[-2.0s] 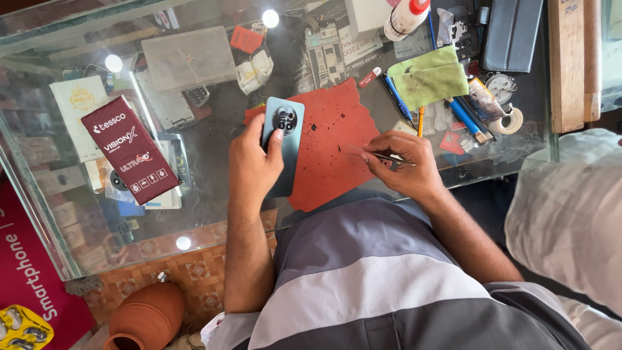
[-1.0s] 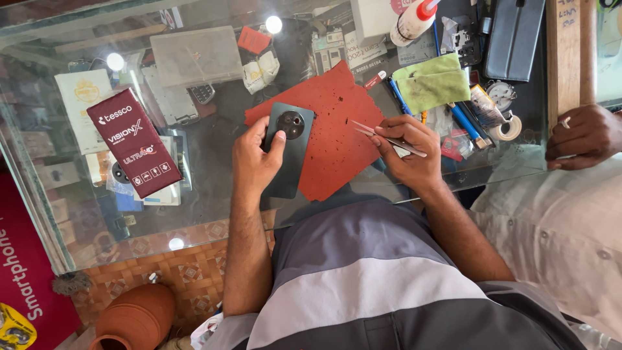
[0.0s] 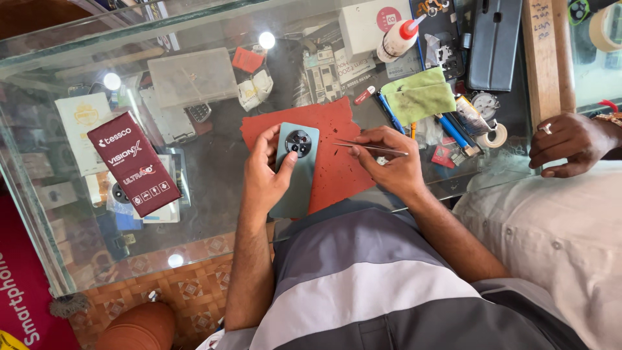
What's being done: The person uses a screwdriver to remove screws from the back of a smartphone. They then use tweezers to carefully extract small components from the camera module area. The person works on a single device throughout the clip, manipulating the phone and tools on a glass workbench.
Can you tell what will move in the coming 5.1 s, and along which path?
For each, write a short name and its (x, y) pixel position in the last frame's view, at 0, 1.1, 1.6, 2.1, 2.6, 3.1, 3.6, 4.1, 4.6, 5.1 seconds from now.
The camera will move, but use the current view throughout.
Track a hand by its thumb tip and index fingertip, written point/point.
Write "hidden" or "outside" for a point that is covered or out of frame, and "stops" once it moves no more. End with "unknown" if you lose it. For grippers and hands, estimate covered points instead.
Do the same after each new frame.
teal phone back cover: (294, 171) (339, 201) (338, 196) (343, 196) (318, 172) (324, 181) (329, 176) (328, 178) (295, 147) (294, 146)
metal tweezers: (371, 148) (396, 180) (395, 180) (378, 182) (404, 152) (393, 163) (401, 173) (399, 170) (416, 154) (403, 167)
left hand: (294, 153)/(281, 128) (332, 181)/(305, 135) (332, 182)/(302, 135) (338, 184)/(306, 138) (319, 153)/(301, 120) (321, 167)/(312, 133) (318, 168)/(311, 143) (317, 170)/(313, 148) (326, 166)/(323, 169) (322, 167)/(320, 166)
right hand: (354, 149)/(358, 140) (375, 174)/(383, 166) (371, 173)/(380, 165) (362, 173)/(372, 170) (382, 147)/(384, 146) (373, 163)/(376, 154) (378, 169)/(388, 163) (381, 169)/(386, 160) (402, 155)/(405, 143) (381, 163)/(388, 160)

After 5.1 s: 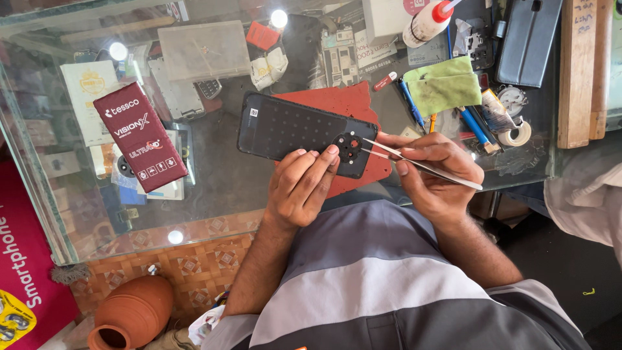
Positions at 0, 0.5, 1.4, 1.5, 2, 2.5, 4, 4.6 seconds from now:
teal phone back cover: (307, 135) (306, 140) (308, 146) (307, 146) (312, 135) (313, 142) (317, 149) (332, 175)
metal tweezers: (421, 164) (409, 165) (410, 174) (410, 173) (386, 152) (395, 157) (390, 153) (403, 167)
left hand: (335, 159)/(333, 158) (338, 159)/(335, 163) (343, 169)/(346, 165) (341, 168)/(344, 167) (339, 150)/(335, 145) (336, 168)/(336, 127) (345, 160)/(334, 146) (305, 149)/(344, 131)
right hand: (398, 159)/(405, 156) (386, 160)/(396, 153) (383, 166)/(390, 165) (381, 165)/(391, 165) (366, 152)/(372, 142) (372, 153)/(377, 147) (369, 150)/(375, 145) (380, 162)/(391, 148)

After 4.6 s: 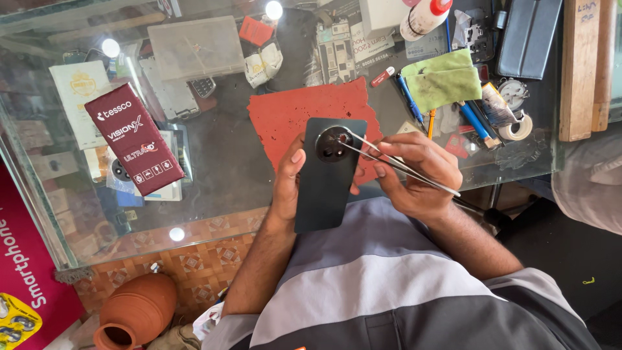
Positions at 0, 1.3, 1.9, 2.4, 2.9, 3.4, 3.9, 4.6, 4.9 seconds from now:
metal tweezers: (399, 165) (397, 157) (396, 175) (369, 172) (370, 174) (366, 180) (367, 179) (385, 112) (390, 109)
left hand: (298, 149)/(338, 129) (317, 142)/(349, 140) (326, 147)/(347, 141) (334, 149)/(352, 148) (338, 152)/(355, 148) (338, 150)/(356, 146) (336, 149)/(355, 147) (314, 145)/(342, 147) (313, 147)/(346, 150)
right hand: (376, 160)/(387, 146) (372, 148)/(383, 143) (382, 141)/(374, 139) (360, 152)/(356, 133) (364, 155)/(360, 136) (361, 149)/(361, 133) (362, 146)/(367, 140) (372, 119)/(380, 115) (374, 120)/(366, 115)

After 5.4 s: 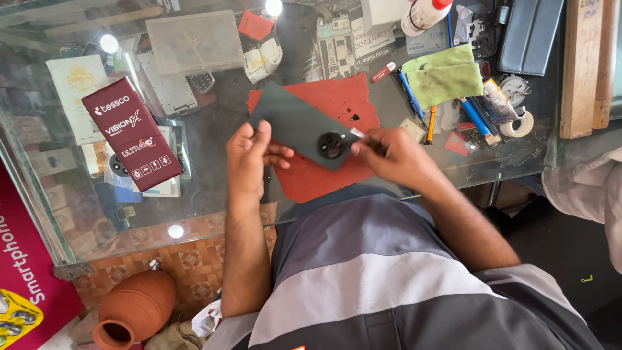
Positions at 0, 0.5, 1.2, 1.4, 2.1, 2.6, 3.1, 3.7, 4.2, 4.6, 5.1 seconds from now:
teal phone back cover: (303, 125) (292, 131) (295, 130) (296, 129) (299, 129) (299, 127) (299, 125) (295, 123) (307, 124) (312, 136) (315, 134)
metal tweezers: (369, 142) (378, 143) (366, 162) (362, 165) (350, 172) (361, 166) (368, 161) (371, 161) (375, 149) (354, 168) (352, 155)
left hand: (267, 119)/(264, 136) (293, 134)/(233, 115) (339, 164)/(303, 117) (339, 164)/(308, 120) (340, 165)/(310, 121) (341, 166)/(279, 107) (318, 152)/(239, 113) (311, 147)/(284, 120) (311, 141)/(305, 124) (301, 142)/(319, 152) (305, 143)/(320, 150)
right hand: (357, 150)/(362, 154) (367, 146)/(365, 140) (353, 157)/(364, 156) (349, 160)/(359, 163) (345, 169)/(349, 168) (354, 171)/(354, 157) (367, 167)/(361, 152) (372, 171)/(362, 153) (366, 165)/(365, 154) (344, 180)/(338, 171) (345, 177)/(345, 173)

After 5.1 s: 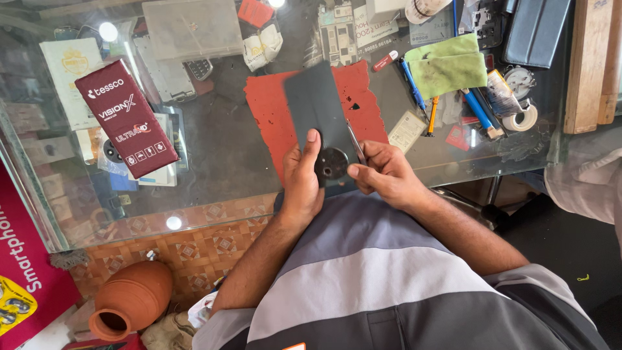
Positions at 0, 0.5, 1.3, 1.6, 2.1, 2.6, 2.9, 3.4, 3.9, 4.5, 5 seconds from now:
teal phone back cover: (320, 124) (284, 113) (286, 117) (290, 116) (286, 118) (292, 156) (294, 159) (285, 158) (287, 147) (286, 155) (286, 150)
metal tweezers: (358, 148) (362, 156) (366, 156) (365, 157) (368, 153) (370, 153) (382, 153) (369, 154) (370, 161) stops
left hand: (310, 134)/(325, 141) (307, 136)/(314, 138) (314, 140)/(319, 143) (311, 140)/(320, 143) (311, 142)/(317, 144) (326, 151)/(327, 146) (325, 153)/(326, 148) (320, 154)/(321, 148) (319, 157)/(319, 150) stops
right hand: (351, 169)/(350, 166) (366, 163)/(364, 144) (366, 161)/(369, 151) (366, 160)/(370, 152) (368, 159)/(374, 151) (370, 159)/(375, 153) (373, 158)/(382, 148) (374, 160)/(371, 146) (375, 166)/(367, 154) stops

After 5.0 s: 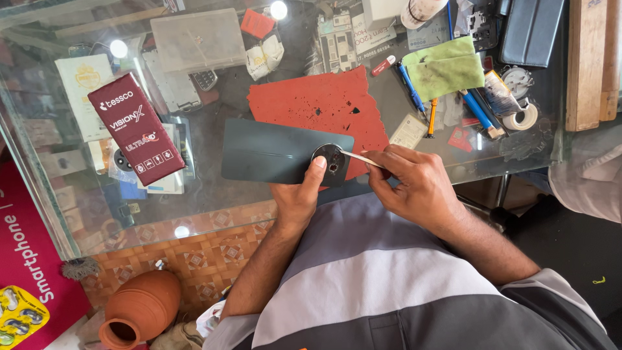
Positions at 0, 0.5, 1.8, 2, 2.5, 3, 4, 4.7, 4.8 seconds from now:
metal tweezers: (369, 161) (370, 159) (368, 167) (367, 166) (367, 165) (364, 164) (359, 153) (351, 149) (351, 149)
left hand: (319, 159)/(318, 156) (321, 151)/(319, 149) (317, 151)/(312, 148) (315, 151)/(310, 149) (317, 150)/(313, 148) (318, 148)/(315, 146) (319, 148)/(318, 146) (313, 141)/(306, 137) (311, 141)/(305, 137)
right hand: (375, 169)/(365, 154) (374, 167)/(369, 154) (368, 174)/(372, 168) (367, 174)/(371, 168) (368, 173)/(372, 168) (364, 168)/(366, 161) (356, 160)/(360, 161) (350, 153)/(361, 156) (351, 154)/(360, 157)

